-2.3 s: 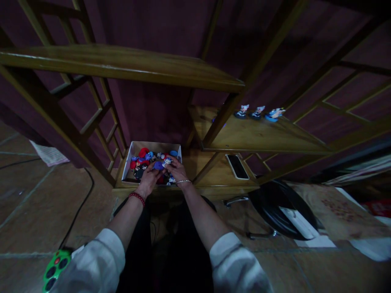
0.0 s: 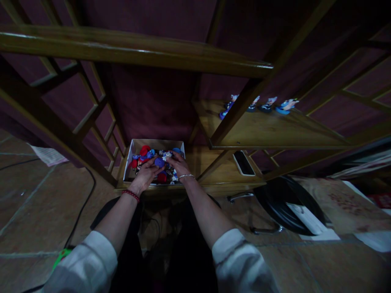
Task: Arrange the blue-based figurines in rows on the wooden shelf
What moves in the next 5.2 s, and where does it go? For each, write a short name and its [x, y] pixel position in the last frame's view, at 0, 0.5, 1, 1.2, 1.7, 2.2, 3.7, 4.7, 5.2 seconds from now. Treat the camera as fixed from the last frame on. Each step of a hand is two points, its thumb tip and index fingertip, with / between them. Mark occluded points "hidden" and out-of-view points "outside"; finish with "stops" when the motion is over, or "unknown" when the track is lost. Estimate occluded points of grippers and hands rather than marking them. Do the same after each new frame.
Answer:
left hand: [161, 167]/[160, 157] [163, 165]/[162, 158] [163, 165]/[162, 160] [162, 165]/[162, 161] [162, 164]/[162, 161] [162, 164]/[161, 163] [164, 167]/[163, 165] [165, 165]/[163, 163] [164, 164]/[163, 162]

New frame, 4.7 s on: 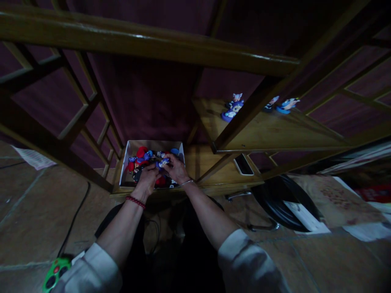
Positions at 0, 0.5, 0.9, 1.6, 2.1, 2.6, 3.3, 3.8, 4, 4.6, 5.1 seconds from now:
left hand: [163, 167]/[162, 166] [163, 167]/[162, 164] [164, 168]/[162, 166] [161, 169]/[161, 165] [161, 166]/[161, 162] [160, 165]/[161, 162] [162, 167]/[161, 167] [164, 170]/[163, 168] [164, 171]/[163, 169] [160, 173]/[159, 170] [154, 165]/[156, 165]

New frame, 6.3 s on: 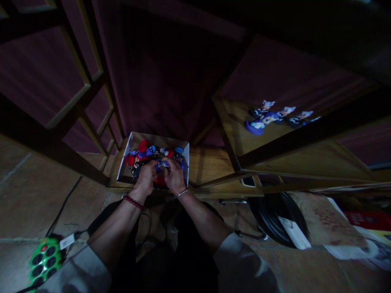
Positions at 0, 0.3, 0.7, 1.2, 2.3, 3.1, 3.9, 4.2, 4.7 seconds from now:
white and purple figurine with a round base: [162, 164] [162, 168] [160, 167] [165, 163] [171, 162] [172, 164] [172, 165] stops
left hand: [158, 163]/[160, 164] [157, 164]/[160, 165] [155, 163]/[158, 164] [158, 163]/[160, 163] [164, 166]/[164, 165] [167, 166]/[165, 164] [169, 169]/[167, 164] [168, 170]/[167, 166] [167, 172]/[168, 169]
right hand: [164, 167]/[160, 160] [165, 170]/[160, 164] [164, 169]/[158, 163] [165, 167]/[163, 157] [173, 165]/[173, 156] [172, 166]/[173, 160] [171, 167]/[172, 161] [171, 167]/[171, 161] [170, 168]/[170, 164]

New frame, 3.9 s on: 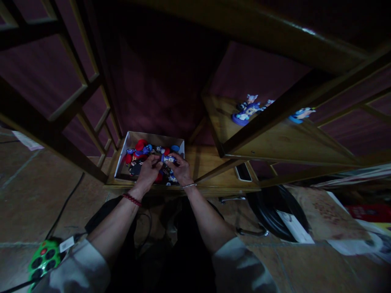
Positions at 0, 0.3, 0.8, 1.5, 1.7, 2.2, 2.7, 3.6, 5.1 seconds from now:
white and purple figurine with a round base: [167, 160] [167, 160] [167, 162] [166, 162] [167, 163] [169, 160] [171, 168] [183, 169] [165, 172]
left hand: [164, 163]/[163, 159] [163, 164]/[162, 160] [163, 167]/[164, 163] [163, 168]/[164, 162] [162, 169]/[164, 162] [165, 164]/[165, 160] [164, 174]/[163, 167] [165, 190]/[166, 161] [159, 183]/[157, 169]
right hand: [166, 161]/[167, 156] [166, 161]/[167, 157] [165, 163]/[165, 160] [164, 163]/[165, 160] [164, 163]/[165, 161] [167, 161]/[167, 157] [170, 173]/[171, 159] [184, 175]/[181, 152] [168, 176]/[160, 161]

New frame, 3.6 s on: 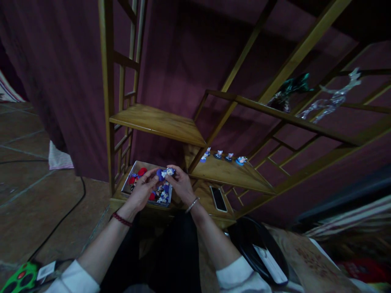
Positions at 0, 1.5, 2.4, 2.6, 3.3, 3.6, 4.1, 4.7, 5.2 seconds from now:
white and purple figurine with a round base: [166, 173] [159, 180] [158, 190] [156, 189] [154, 182] [156, 178] stops
left hand: [159, 176]/[160, 169] [155, 184]/[155, 178] [155, 193]/[156, 190] [154, 193]/[153, 190] [153, 186]/[154, 182] [152, 183]/[156, 180] [149, 185]/[152, 185] [152, 182]/[154, 183] [150, 179]/[151, 174]
right hand: [166, 176]/[167, 168] [160, 183]/[157, 174] [159, 191]/[157, 184] [158, 191]/[156, 185] [156, 184]/[154, 180] [155, 180]/[155, 177] stops

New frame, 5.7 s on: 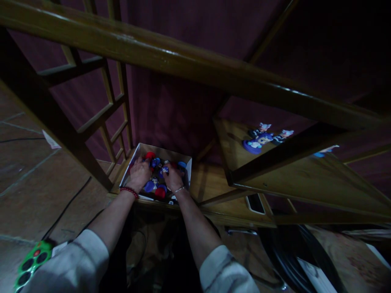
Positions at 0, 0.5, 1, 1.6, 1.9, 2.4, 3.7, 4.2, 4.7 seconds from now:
left hand: [150, 167]/[151, 159] [163, 186]/[166, 184] [167, 189]/[167, 183] [168, 188]/[166, 183] [168, 188]/[167, 183] [167, 189]/[167, 184] [165, 189]/[167, 183] [165, 190]/[169, 184] [166, 190]/[171, 183]

